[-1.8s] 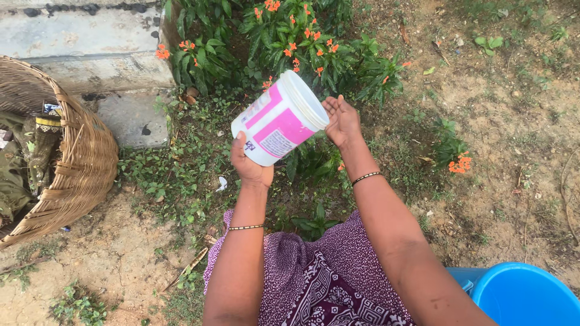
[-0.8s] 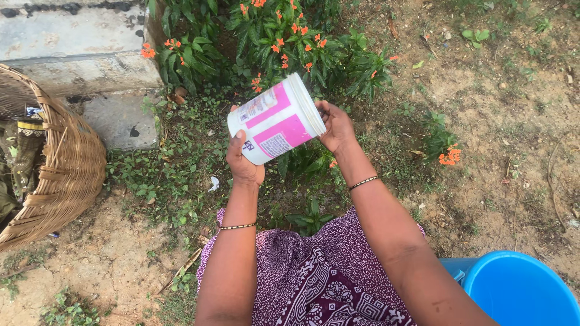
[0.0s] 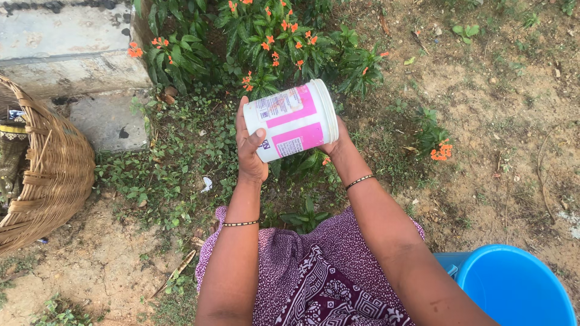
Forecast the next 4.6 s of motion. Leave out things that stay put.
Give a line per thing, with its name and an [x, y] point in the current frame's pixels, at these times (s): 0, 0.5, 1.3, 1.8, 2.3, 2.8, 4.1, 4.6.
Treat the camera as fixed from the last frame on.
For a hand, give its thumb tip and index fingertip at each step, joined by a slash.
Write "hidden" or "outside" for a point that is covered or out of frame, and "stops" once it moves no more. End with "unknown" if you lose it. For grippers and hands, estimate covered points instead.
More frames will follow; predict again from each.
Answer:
white and pink plastic tub: [291, 120] [288, 118] [269, 110] [273, 110] [276, 111] [281, 114] [267, 106] [290, 118]
left hand: [262, 132]/[245, 99] [258, 130]/[244, 98] [231, 126]/[236, 102] [236, 125]/[237, 101] [243, 124]/[236, 98] [254, 124]/[236, 95] [231, 122]/[228, 98] [262, 127]/[247, 97]
right hand: [318, 105]/[302, 102] [320, 111]/[306, 108] [327, 106]/[317, 103] [319, 111]/[309, 108] [318, 108]/[306, 108] [311, 109]/[296, 102] [321, 93]/[300, 95] [318, 105]/[305, 100]

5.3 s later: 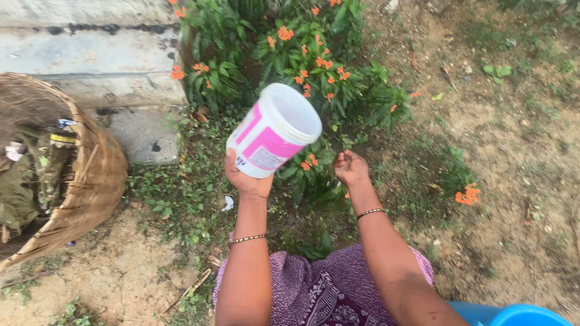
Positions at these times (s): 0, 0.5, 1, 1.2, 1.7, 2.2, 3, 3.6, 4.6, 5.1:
white and pink plastic tub: [274, 131] [246, 126] [249, 126] [257, 130] [291, 139] [308, 149] [292, 141] [248, 131] [291, 145] [309, 152]
left hand: [230, 151]/[246, 127] [206, 153]/[221, 128] [209, 153]/[223, 128] [216, 151]/[231, 127] [255, 150]/[258, 128] [282, 154]/[270, 128] [250, 151]/[260, 130] [204, 153]/[218, 131] [252, 152]/[260, 130] [279, 153]/[273, 131]
right hand: [347, 148]/[346, 149] [351, 66]/[339, 65] [350, 137]/[341, 135] [344, 140]/[335, 136] [345, 136]/[338, 137] [339, 142]/[327, 137] [341, 148]/[336, 147] [349, 37]/[341, 49] [344, 143]/[337, 143] [340, 146]/[327, 142]

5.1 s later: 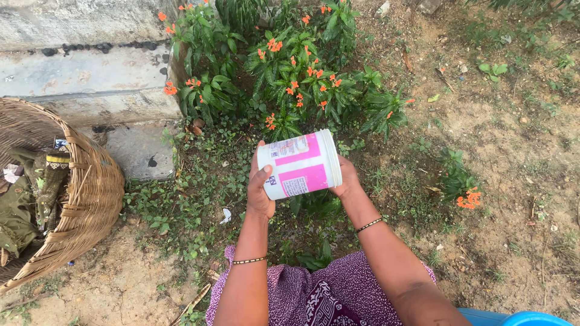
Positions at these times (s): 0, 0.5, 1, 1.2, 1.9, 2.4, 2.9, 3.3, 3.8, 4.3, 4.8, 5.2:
white and pink plastic tub: [299, 164] [301, 165] [299, 164] [286, 153] [259, 148] [271, 148] [299, 160] [312, 163] [311, 164] [275, 145] [248, 144] [254, 145]
left hand: [269, 168]/[263, 144] [275, 170]/[262, 142] [266, 169]/[266, 147] [245, 166]/[259, 149] [217, 168]/[232, 146] [230, 164]/[245, 145] [262, 166]/[268, 144] [283, 168]/[274, 142] [285, 168]/[270, 140] [233, 164]/[248, 144] [207, 172]/[222, 145] [212, 170]/[228, 145]
right hand: [333, 153]/[320, 150] [332, 157]/[317, 149] [340, 161]/[329, 154] [347, 118]/[334, 113] [351, 115]/[337, 109] [344, 149]/[329, 142] [339, 148]/[326, 145] [340, 152]/[326, 146] [338, 149]/[325, 142] [343, 93]/[335, 92] [335, 66]/[333, 60] [360, 152]/[350, 148]

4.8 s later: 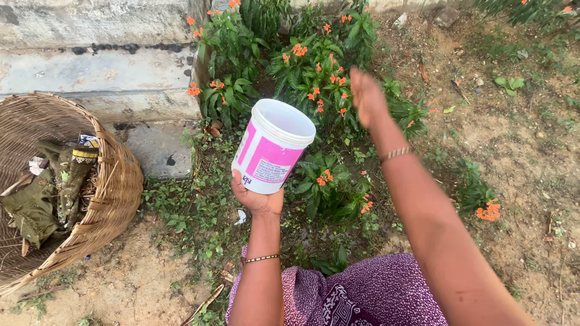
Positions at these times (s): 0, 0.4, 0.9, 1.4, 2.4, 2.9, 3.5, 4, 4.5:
white and pink plastic tub: [273, 147] [279, 148] [301, 154] [322, 164] [331, 167] [298, 149] [297, 150] [303, 151] [313, 158]
left hand: [233, 172]/[247, 147] [239, 171]/[252, 147] [258, 168]/[273, 147] [293, 174]/[283, 144] [310, 177]/[288, 141] [256, 165]/[270, 145] [255, 166]/[268, 145] [262, 164]/[273, 146] [278, 167]/[279, 143]
right hand: [358, 74]/[355, 68] [377, 159]/[367, 155] [376, 152]/[367, 150] [357, 154]/[348, 154] [355, 162]/[343, 152] [417, 74]/[411, 76] [382, 154]/[377, 153] [357, 159]/[347, 159] [353, 155]/[344, 156]

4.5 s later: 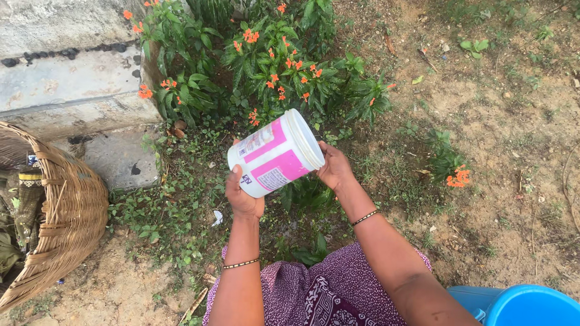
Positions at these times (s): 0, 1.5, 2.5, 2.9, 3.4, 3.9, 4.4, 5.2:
white and pink plastic tub: [275, 153] [284, 153] [274, 151] [276, 152] [284, 157] [288, 160] [292, 161] [285, 153]
left hand: [236, 168]/[239, 141] [240, 164]/[254, 145] [230, 164]/[245, 145] [234, 164]/[246, 146] [249, 166]/[247, 143] [258, 167]/[246, 142] [266, 170]/[246, 140] [237, 163]/[255, 145]
right hand: [323, 142]/[314, 144] [327, 118]/[340, 111] [313, 163]/[306, 159] [320, 153]/[309, 150] [319, 151]/[309, 148] [319, 148]/[306, 146] [318, 145]/[301, 144] [338, 142]/[328, 139]

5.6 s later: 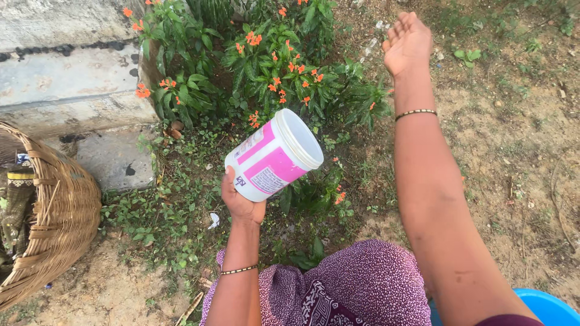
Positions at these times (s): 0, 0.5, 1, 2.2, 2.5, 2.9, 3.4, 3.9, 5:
white and pink plastic tub: [274, 155] [273, 155] [275, 157] [291, 164] [292, 165] [290, 164] [277, 155] [271, 152] [287, 157]
left hand: [227, 168]/[244, 150] [227, 167]/[243, 149] [232, 166]/[246, 150] [265, 169]/[245, 143] [269, 170]/[245, 143] [264, 169]/[246, 144] [230, 166]/[247, 148] [224, 165]/[242, 145] [250, 165]/[249, 143]
right hand: [403, 13]/[391, 14] [361, 139]/[348, 143] [333, 144]/[322, 147] [314, 148]/[301, 145] [315, 147]/[299, 145] [328, 148]/[306, 145] [402, 30]/[400, 38] [356, 123]/[352, 122] [322, 144]/[312, 144]

